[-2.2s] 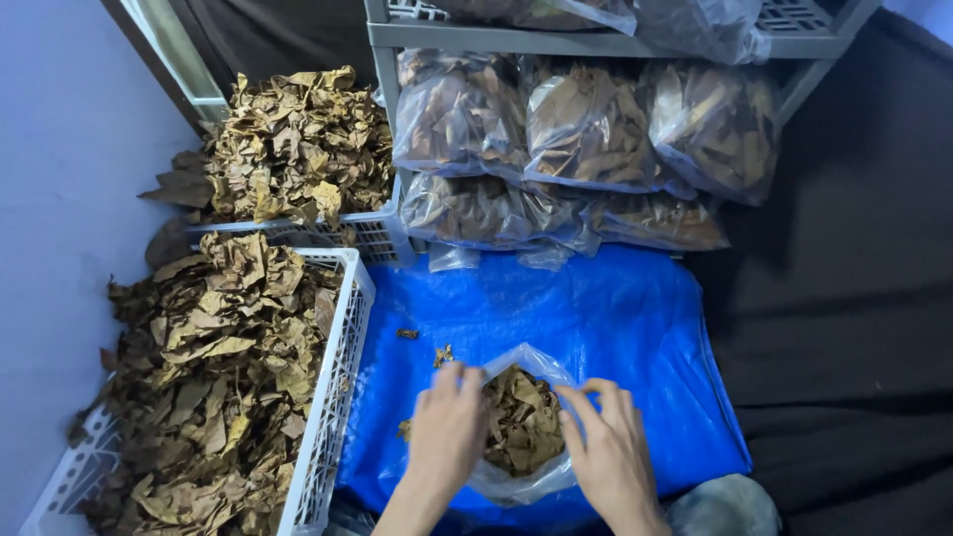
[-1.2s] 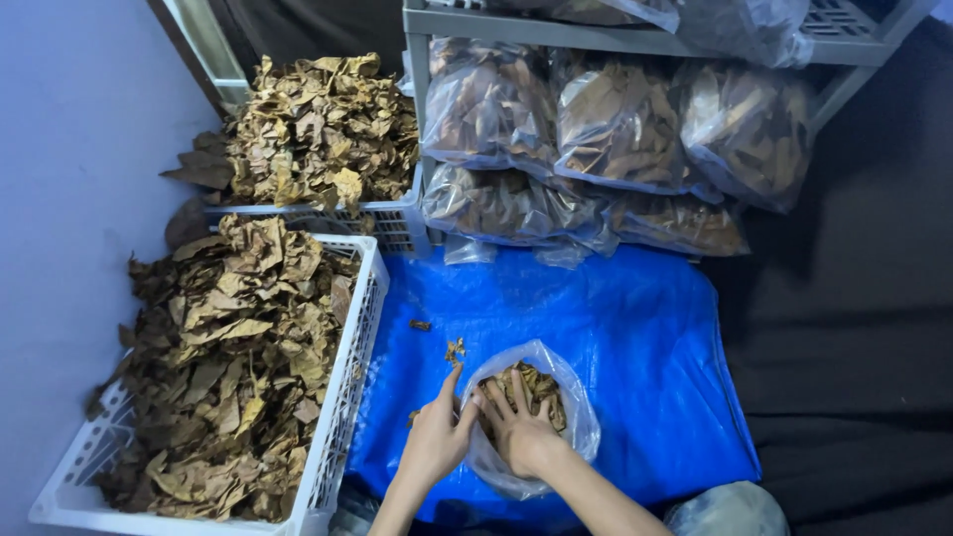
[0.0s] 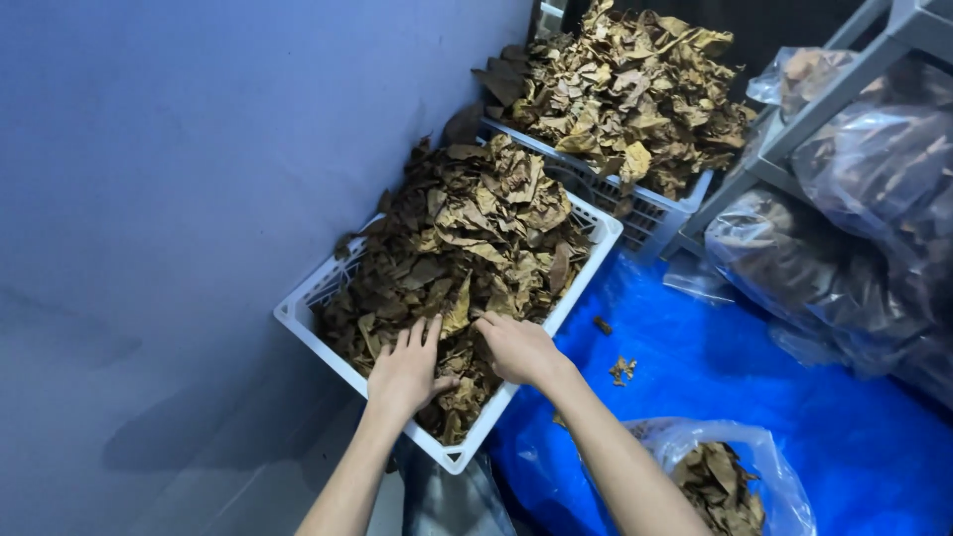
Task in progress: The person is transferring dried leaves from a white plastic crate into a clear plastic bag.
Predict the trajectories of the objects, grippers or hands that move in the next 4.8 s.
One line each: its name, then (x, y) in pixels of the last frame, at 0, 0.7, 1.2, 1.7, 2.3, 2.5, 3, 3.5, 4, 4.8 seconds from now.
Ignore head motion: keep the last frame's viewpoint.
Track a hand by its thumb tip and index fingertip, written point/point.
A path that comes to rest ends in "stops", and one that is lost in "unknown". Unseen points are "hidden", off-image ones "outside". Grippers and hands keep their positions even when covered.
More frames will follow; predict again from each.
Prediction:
handful of dried leaves: hidden hidden hidden (489, 318) (759, 436) (796, 510) (763, 499) (740, 490) (734, 502) hidden
left hand: (453, 383)/(434, 319) (435, 358)/(430, 322) (459, 386)/(446, 327) (466, 373)/(432, 299) (504, 403)/(503, 367) outside/(687, 498) (769, 483)/(777, 475) (716, 453)/(748, 466) (728, 480)/(751, 493) (774, 496)/(771, 491)
right hand: (500, 363)/(485, 332) (481, 366)/(468, 335) (471, 381)/(479, 356) (488, 329)/(485, 323) (753, 446)/(753, 438) (793, 528)/(794, 508) (742, 532)/(750, 472) (743, 535)/(749, 474) (748, 525)/(755, 468) outside/(805, 517)

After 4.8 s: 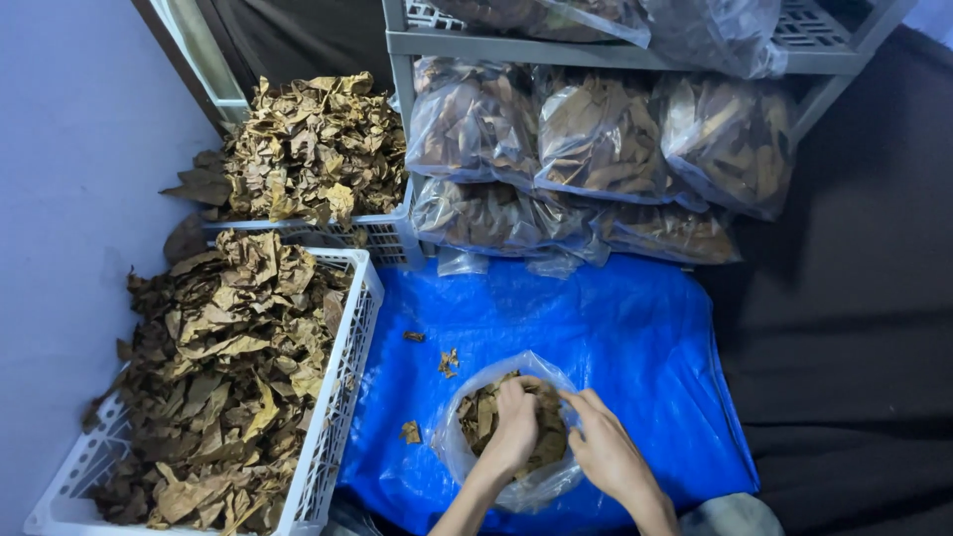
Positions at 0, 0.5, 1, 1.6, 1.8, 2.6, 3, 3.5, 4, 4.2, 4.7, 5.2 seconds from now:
left hand: (530, 395)/(540, 390) (535, 425)/(542, 401) (545, 422)/(528, 384) (554, 430)/(526, 390) (550, 427)/(527, 392) (472, 433)/(424, 391) (438, 438)/(441, 416) (444, 425)/(447, 393) (486, 439)/(483, 410) (546, 440)/(527, 382) (547, 441)/(529, 390) (555, 448)/(539, 394)
right hand: (580, 434)/(561, 393) (588, 427)/(565, 388) (592, 432)/(557, 406) (582, 436)/(548, 411) (566, 427)/(542, 409) (495, 446)/(487, 412) (469, 452)/(453, 409) (493, 442)/(464, 403) (526, 404)/(515, 386) (559, 424)/(550, 403) (579, 432)/(553, 393) (546, 400)/(542, 358)

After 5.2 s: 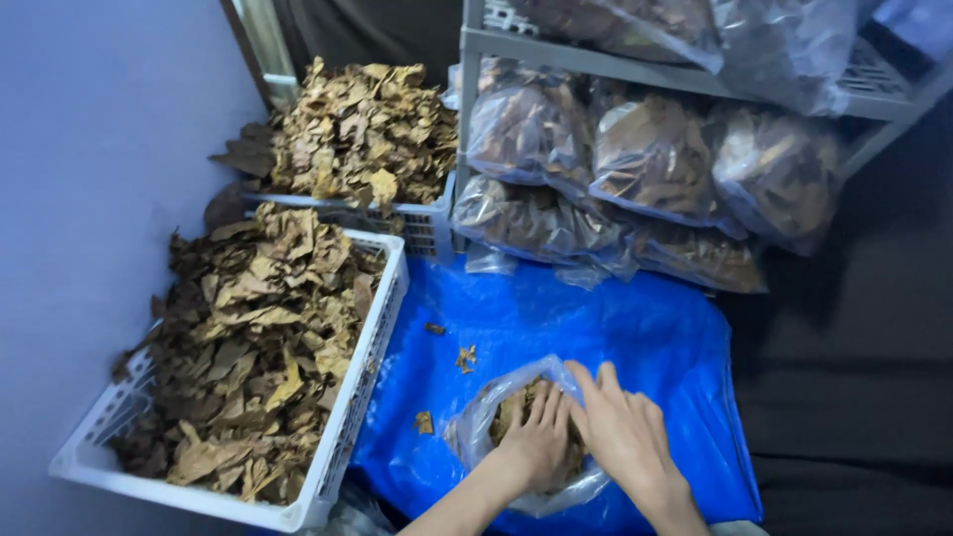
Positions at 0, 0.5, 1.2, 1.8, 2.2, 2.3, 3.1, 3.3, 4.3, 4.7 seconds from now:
handful of dried leaves: hidden hidden hidden (266, 399) (277, 392) (278, 390) (468, 383) (511, 383) (512, 411) (528, 412)
left hand: (574, 453)/(560, 398) (285, 427)/(253, 384) (272, 453)/(236, 403) (238, 430)/(234, 422) (211, 451)/(205, 414) (208, 452)/(204, 415) (438, 355)/(461, 327) (486, 366)/(515, 347) (520, 391)/(550, 384) (513, 398)/(538, 388)
right hand: (575, 404)/(575, 362) (374, 396)/(366, 361) (326, 390)/(300, 380) (296, 370)/(269, 360) (320, 353)/(279, 345) (319, 352)/(276, 346) (476, 393)/(454, 380) (504, 392)/(500, 389) (516, 424)/(510, 377) (538, 403)/(531, 361)

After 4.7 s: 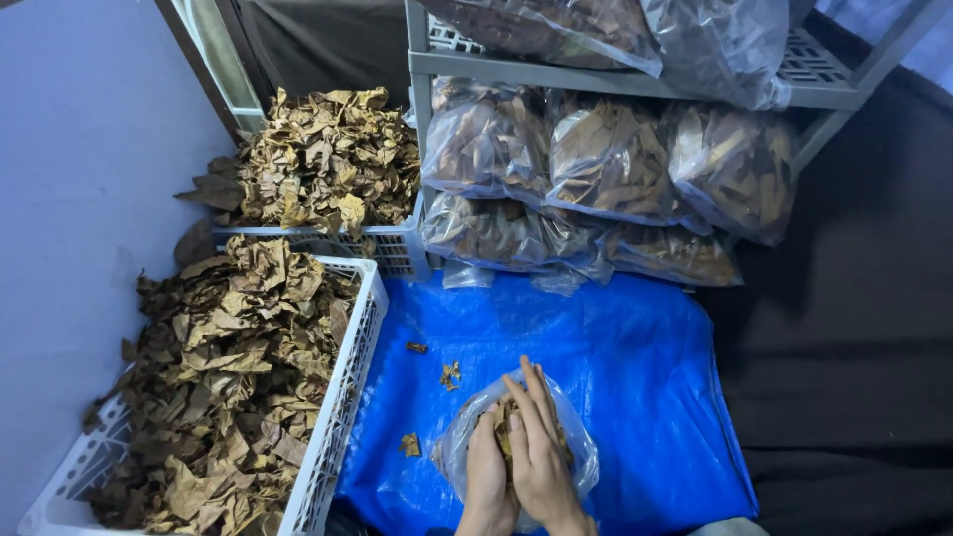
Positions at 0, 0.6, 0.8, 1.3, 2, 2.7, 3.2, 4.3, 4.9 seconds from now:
handful of dried leaves: (505, 429) (507, 430) (514, 440) (504, 434) (522, 447) hidden hidden hidden hidden
left hand: (490, 415)/(516, 402) (499, 425)/(522, 418) (495, 418)/(535, 406) (484, 424)/(516, 413) (487, 402)/(525, 412) (571, 445)/(557, 407) (568, 469)/(565, 446) (567, 471)/(564, 437) (562, 439)/(528, 399)
right hand: (512, 419)/(504, 377) (516, 434)/(502, 399) (521, 436)/(499, 420) (510, 432)/(509, 387) (559, 432)/(568, 418) (587, 428)/(565, 405) (595, 439)/(573, 408) (593, 445)/(566, 415) (586, 447)/(558, 414)

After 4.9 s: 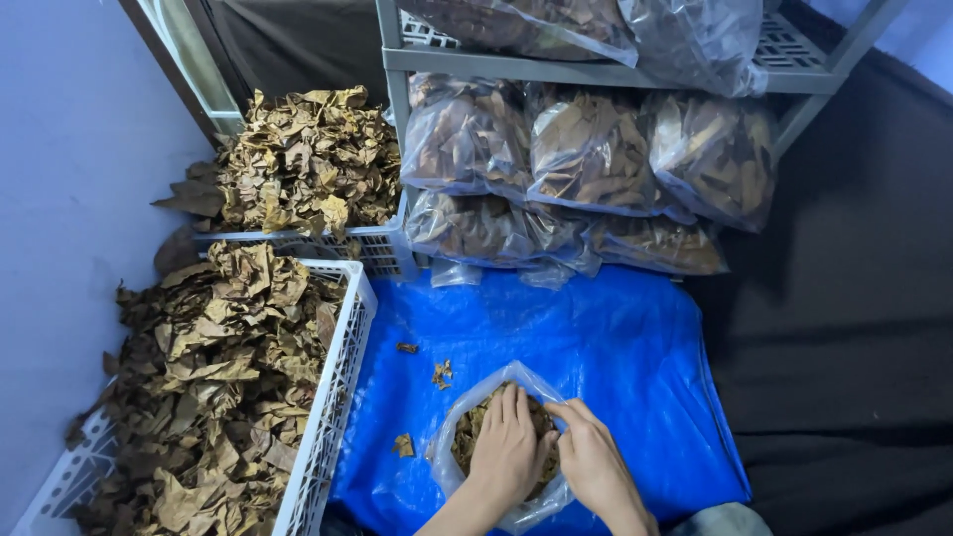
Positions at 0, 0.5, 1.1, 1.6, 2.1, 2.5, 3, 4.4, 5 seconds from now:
left hand: (552, 432)/(518, 393) (551, 441)/(520, 400) (554, 446)/(527, 396) (468, 439)/(414, 407) (453, 444)/(460, 436) (452, 442)/(459, 447) (437, 457)/(401, 417) (268, 484)/(220, 445) (248, 473)/(181, 448)
right hand: (575, 441)/(548, 408) (566, 447)/(542, 414) (565, 439)/(552, 411) (516, 449)/(498, 420) (487, 465)/(463, 421) (495, 475)/(468, 424) (503, 456)/(477, 415) (292, 413)/(265, 413) (275, 409)/(237, 404)

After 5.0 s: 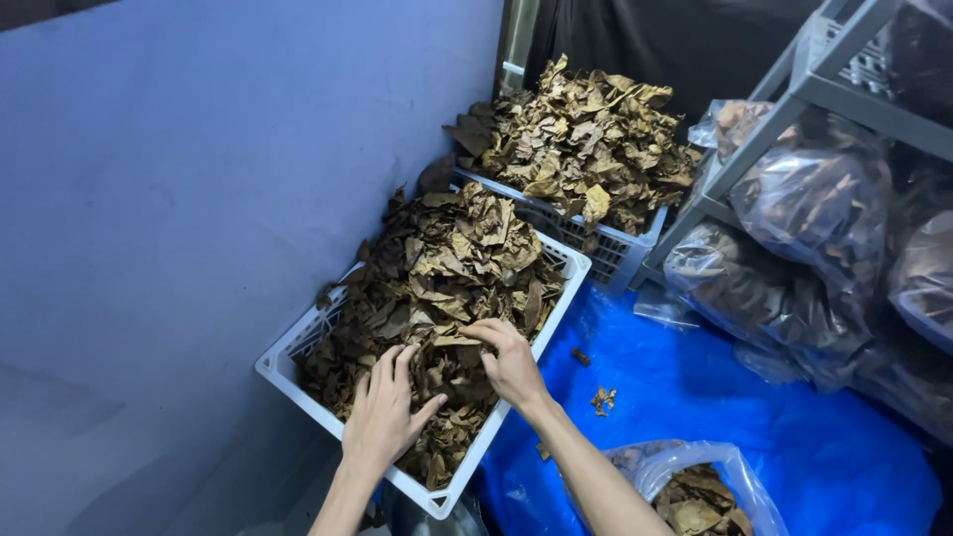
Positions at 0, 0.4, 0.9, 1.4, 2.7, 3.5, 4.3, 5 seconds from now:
handful of dried leaves: (447, 362) (478, 357) (622, 429) (714, 483) (731, 516) (721, 512) hidden hidden
left hand: (443, 397)/(406, 345) (441, 390)/(416, 357) (570, 404)/(595, 372) (710, 468)/(721, 454) (716, 496)/(735, 498) (695, 471)/(714, 513) (747, 523)/(753, 489) (674, 507)/(684, 462)
right hand: (489, 356)/(462, 333) (520, 333)/(500, 318) (649, 425)/(633, 400) (726, 527)/(722, 484) (736, 530)/(736, 482) (734, 519)/(720, 487) outside/(770, 515) outside/(775, 511)

